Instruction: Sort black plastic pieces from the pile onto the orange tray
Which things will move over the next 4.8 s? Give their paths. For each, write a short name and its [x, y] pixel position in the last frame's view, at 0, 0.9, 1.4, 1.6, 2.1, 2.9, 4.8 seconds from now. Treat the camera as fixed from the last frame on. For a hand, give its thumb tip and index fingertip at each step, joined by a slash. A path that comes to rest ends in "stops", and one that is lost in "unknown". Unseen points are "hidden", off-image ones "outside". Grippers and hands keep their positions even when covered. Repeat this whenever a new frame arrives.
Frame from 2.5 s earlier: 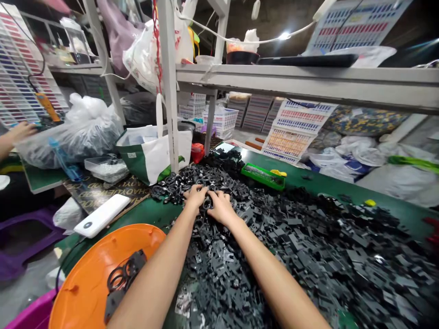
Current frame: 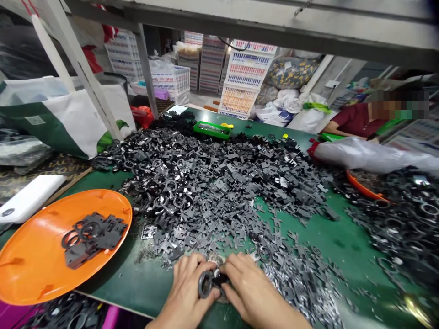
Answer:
black plastic ring piece: [209, 281] [215, 278] [217, 279] [218, 278] [218, 278] [217, 271] [213, 280]
left hand: [222, 291]/[218, 271] [218, 281]/[217, 274] [218, 284]/[218, 276] [217, 284]/[218, 276] [218, 284]/[218, 277] [216, 285]/[214, 279] [216, 309]/[214, 291]
right hand: [227, 283]/[221, 281] [227, 288]/[216, 274] [227, 272]/[223, 272] [226, 272]/[226, 279] [223, 268]/[228, 277] [262, 194]/[259, 195] [227, 308]/[214, 285]

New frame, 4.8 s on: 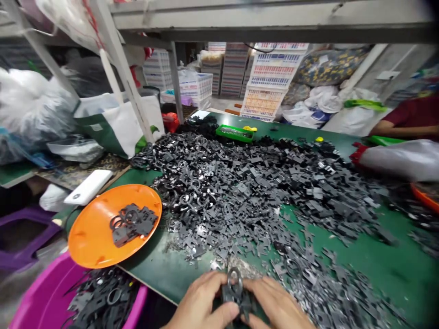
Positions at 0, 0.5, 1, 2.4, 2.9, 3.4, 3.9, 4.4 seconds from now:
black plastic ring piece: [235, 284] [133, 193] [135, 196] stops
black plastic base plate: hidden hidden hidden hidden [228, 219] [248, 288] [243, 289] [243, 289]
left hand: [239, 313]/[236, 295] [135, 191]/[130, 197] [132, 195]/[127, 196] [221, 167]/[218, 162] [230, 223]/[235, 213] [237, 269]/[254, 274] [266, 251]/[262, 254] [264, 253]/[261, 255]

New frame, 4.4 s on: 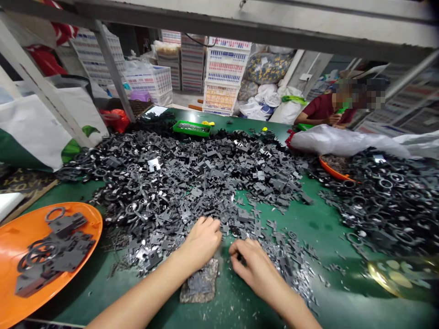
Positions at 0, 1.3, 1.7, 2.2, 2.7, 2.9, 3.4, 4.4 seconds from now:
black plastic base plate: [200, 281] [223, 264] [219, 268] [200, 279] [187, 282] [184, 281] [190, 283] [192, 281]
left hand: [219, 239]/[217, 241] [219, 264]/[222, 248] [211, 278]/[224, 254] [144, 277]/[152, 274] [156, 276]/[163, 272] [171, 286]/[176, 279] [179, 292]/[183, 284] [188, 291]/[193, 271]
right hand: [236, 256]/[229, 257] [231, 266]/[226, 258] [224, 269]/[223, 262] [219, 273]/[222, 283] [191, 278]/[195, 287] [191, 277]/[193, 288] [201, 288]/[200, 295] [205, 279]/[208, 294]

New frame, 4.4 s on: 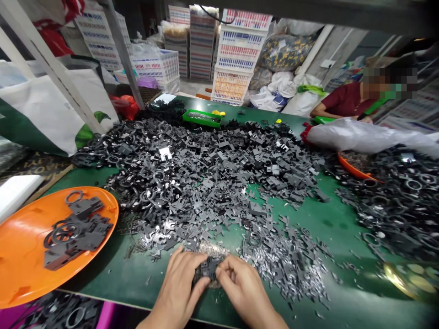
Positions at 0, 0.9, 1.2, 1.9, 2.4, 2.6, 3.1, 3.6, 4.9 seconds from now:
black plastic ring piece: hidden hidden [181, 198] [189, 214] [191, 220] [190, 221] [190, 216] [191, 234] [204, 263]
left hand: [203, 277]/[208, 259] [171, 252]/[179, 243] [172, 210]/[178, 203] [188, 219]/[191, 204] [185, 224]/[193, 215] [181, 220]/[188, 215] [180, 223]/[184, 218] [196, 239]/[182, 220] [208, 278]/[207, 260]
right hand: [219, 268]/[222, 281] [223, 251]/[223, 257] [187, 202]/[184, 193] [192, 217]/[191, 212] [196, 226]/[190, 216] [195, 228]/[192, 222] [193, 231]/[195, 213] [210, 242]/[205, 236] [211, 272]/[207, 268]

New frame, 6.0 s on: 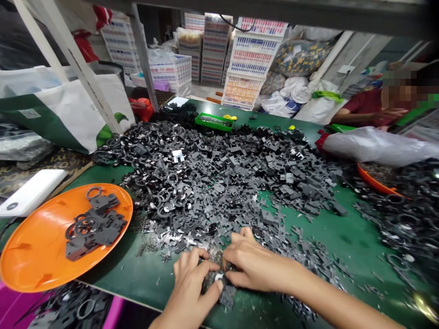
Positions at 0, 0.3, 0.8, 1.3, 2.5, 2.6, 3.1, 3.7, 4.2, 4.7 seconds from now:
black plastic base plate: [226, 292] [226, 291] [227, 289] [226, 289] [226, 294] [226, 294] [226, 294] [230, 282] hidden hidden
black plastic ring piece: [218, 275] [218, 275] [219, 275] [219, 274] [218, 276] [218, 275] [218, 276] [219, 273] [219, 266] [220, 263]
flat black plastic cover plate: hidden hidden hidden hidden hidden hidden hidden [232, 253] [232, 290] [228, 291]
left hand: [219, 283]/[221, 274] [219, 283]/[221, 273] [221, 281]/[221, 274] [222, 283]/[221, 274] [222, 283]/[222, 274] [222, 283]/[222, 274] [220, 286]/[220, 275] [217, 289]/[214, 265] [214, 287]/[217, 268] [210, 288]/[217, 269]
right hand: [231, 273]/[237, 275] [225, 268]/[229, 276] [223, 268]/[227, 274] [225, 265]/[228, 271] [225, 268]/[226, 271] [228, 267]/[227, 271] [224, 270]/[225, 269] [244, 252]/[239, 234] [245, 298]/[233, 284] [244, 290]/[227, 268]

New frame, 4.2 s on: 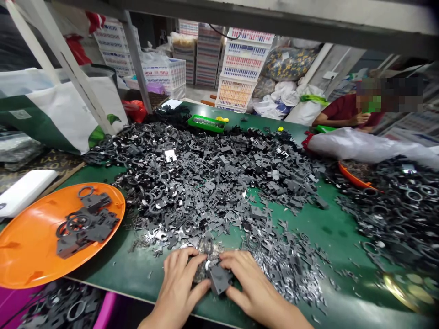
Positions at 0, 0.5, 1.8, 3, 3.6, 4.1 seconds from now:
black plastic ring piece: [209, 256] [210, 254] [216, 257] [92, 198] [106, 190] [106, 190]
flat black plastic cover plate: [219, 278] [217, 280] [215, 275] [102, 206] [105, 201] [105, 201]
left hand: [204, 277]/[207, 259] [200, 278]/[206, 259] [209, 284]/[208, 261] [93, 197]/[90, 202] [146, 211]/[143, 201] [210, 240]/[212, 240]
right hand: [232, 284]/[221, 271] [231, 278]/[216, 258] [229, 283]/[223, 280] [211, 263]/[206, 258] [213, 204]/[212, 192] [223, 238]/[220, 227]

